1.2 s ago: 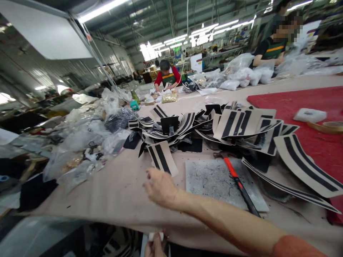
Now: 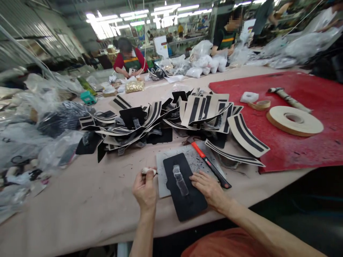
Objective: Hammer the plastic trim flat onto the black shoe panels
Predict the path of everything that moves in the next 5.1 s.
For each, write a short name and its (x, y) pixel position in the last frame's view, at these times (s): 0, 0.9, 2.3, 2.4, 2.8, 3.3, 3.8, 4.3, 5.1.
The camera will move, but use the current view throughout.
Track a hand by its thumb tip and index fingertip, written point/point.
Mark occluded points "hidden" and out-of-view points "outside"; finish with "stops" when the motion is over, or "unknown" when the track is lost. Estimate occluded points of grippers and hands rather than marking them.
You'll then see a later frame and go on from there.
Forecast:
claw hammer with orange and black handle: (206, 159) (207, 159) (204, 161) (211, 141) (213, 154) (208, 161) stops
small white-wrapped punch tool: (149, 171) (170, 157) (176, 162) (176, 158) (176, 158) (174, 160) (137, 153) (154, 165) (164, 161)
black panel with striped back and plastic trim: (184, 186) (188, 186) (188, 186) (188, 186) (188, 186) (188, 187) (176, 173) (179, 187) (182, 189)
left hand: (151, 169)/(150, 168) (173, 156)/(174, 157) (178, 160)/(180, 161) (178, 160)/(180, 160) (178, 161)/(180, 159) (177, 161)/(178, 159) (138, 149)/(139, 152) (155, 163)/(156, 163) (167, 161)/(167, 161)
right hand: (199, 188)/(191, 187) (206, 161)/(205, 156) (198, 161)/(203, 162) (200, 144)/(203, 149) (204, 152)/(208, 159) (185, 177)/(174, 171) (177, 168)/(171, 164) (175, 192)/(175, 173) (191, 169)/(192, 163)

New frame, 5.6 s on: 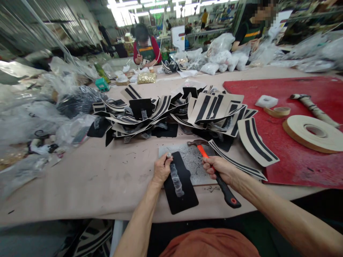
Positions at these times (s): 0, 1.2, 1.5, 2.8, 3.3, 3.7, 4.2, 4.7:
claw hammer with orange and black handle: (211, 166) (199, 163) (207, 162) stops
small white-wrapped punch tool: (169, 156) (170, 159) (169, 158) hidden (145, 176) (167, 150) (171, 153) (173, 154)
black panel with striped back and plastic trim: (237, 163) (237, 163) (237, 163) (230, 157) (186, 169) (186, 180) stops
right hand: (203, 158)/(204, 162) (192, 163)/(198, 166) (200, 161)/(201, 160) (228, 164)/(228, 159) (196, 163)/(195, 153) (190, 177)/(193, 160) (195, 171)/(197, 164) (207, 165)/(210, 163)

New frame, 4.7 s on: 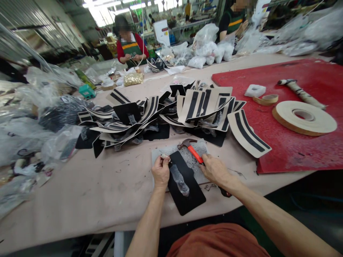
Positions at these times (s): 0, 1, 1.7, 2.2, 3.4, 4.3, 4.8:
claw hammer with orange and black handle: (203, 162) (205, 171) (200, 159) (198, 147) (205, 164) (205, 164) (204, 161)
small white-wrapped punch tool: (165, 157) (169, 158) (169, 158) (170, 158) (145, 155) (167, 157) (167, 157)
left hand: (168, 157)/(168, 157) (171, 160)/(172, 157) (171, 160)/(173, 160) (171, 161)/(174, 159) (142, 151)/(146, 155) (168, 156)/(169, 156) (170, 157)/(171, 157)
right hand: (201, 164)/(204, 161) (198, 163)/(198, 167) (193, 158)/(197, 159) (192, 151)/(197, 154) (176, 187)/(174, 187) (172, 183)/(176, 167) (198, 163)/(200, 160)

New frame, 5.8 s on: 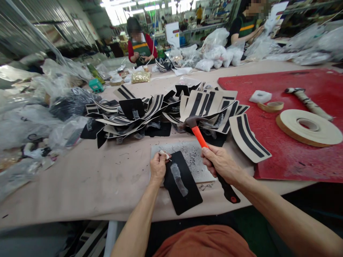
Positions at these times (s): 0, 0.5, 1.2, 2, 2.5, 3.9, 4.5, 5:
claw hammer with orange and black handle: (209, 153) (208, 164) (210, 151) (215, 162) (207, 166) stops
small white-wrapped punch tool: (164, 154) (167, 155) (171, 155) (171, 157) (169, 157) (167, 174) (160, 164) (155, 154)
black panel with striped back and plastic trim: (248, 138) (248, 138) (248, 138) (248, 138) (248, 138) (248, 138) (277, 118) (182, 176)
left hand: (166, 152)/(167, 155) (170, 156)/(171, 157) (172, 159)/(175, 158) (173, 159)/(175, 157) (172, 157)/(172, 156) (173, 172)/(170, 170) (161, 163)/(160, 163) (156, 152)/(155, 152)
right hand: (200, 148)/(204, 156) (200, 160)/(204, 167) (199, 154)/(201, 158) (208, 158)/(211, 165) (178, 177)/(172, 169) (214, 145)/(217, 143) (271, 126)/(266, 126) (190, 176)/(192, 173)

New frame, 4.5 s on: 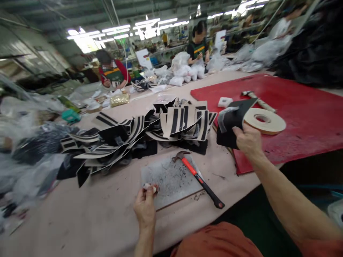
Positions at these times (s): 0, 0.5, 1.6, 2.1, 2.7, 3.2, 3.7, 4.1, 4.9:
claw hammer with orange and black handle: (196, 175) (196, 175) (196, 175) (198, 176) (189, 141) (213, 167) (218, 171) stops
small white-wrapped punch tool: (150, 188) (143, 179) (158, 168) (163, 168) (163, 169) (163, 169) (161, 169) (124, 170) (159, 167)
black panel with striped back and plastic trim: (233, 123) (175, 192) (178, 192) (178, 192) (178, 192) (178, 192) (178, 195) (162, 189) (176, 191)
left hand: (151, 186)/(151, 185) (143, 177)/(144, 176) (162, 167)/(162, 168) (165, 170)/(166, 168) (164, 171)/(166, 169) (165, 171)/(167, 170) (162, 167)/(163, 167) (126, 167)/(126, 167) (161, 165)/(162, 165)
right hand: (231, 130)/(229, 130) (182, 190)/(184, 186) (193, 177)/(194, 173) (189, 167)/(191, 174) (179, 148)/(182, 154) (206, 163)/(210, 171) (173, 189)/(166, 188) (164, 178)/(162, 176) (171, 188)/(172, 176)

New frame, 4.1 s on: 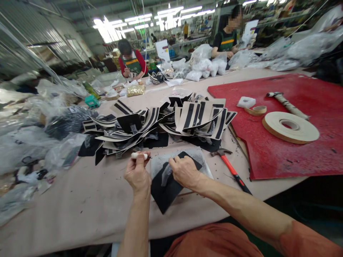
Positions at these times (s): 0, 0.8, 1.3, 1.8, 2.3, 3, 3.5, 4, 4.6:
claw hammer with orange and black handle: (233, 172) (233, 172) (233, 172) (234, 184) (206, 140) (228, 171) (230, 173) (231, 176) (231, 176)
small white-wrapped punch tool: (139, 156) (170, 159) (172, 159) (175, 159) (176, 160) (176, 160) (157, 164) (152, 179) (156, 176)
black panel with striped back and plastic trim: (171, 180) (185, 185) (186, 185) (186, 185) (186, 185) (186, 185) hidden hidden hidden
left hand: (142, 153)/(141, 153) (172, 158)/(173, 157) (174, 158)/(174, 158) (177, 161)/(179, 160) (178, 162)/(180, 161) (178, 163)/(180, 162) (158, 159)/(163, 162) (152, 178)/(158, 181) (158, 175)/(157, 174)
right hand: (175, 170)/(173, 168) (180, 181)/(181, 169) (226, 168)/(230, 165) (225, 172)/(225, 177) (198, 142)/(202, 147) (222, 167)/(223, 167) unknown

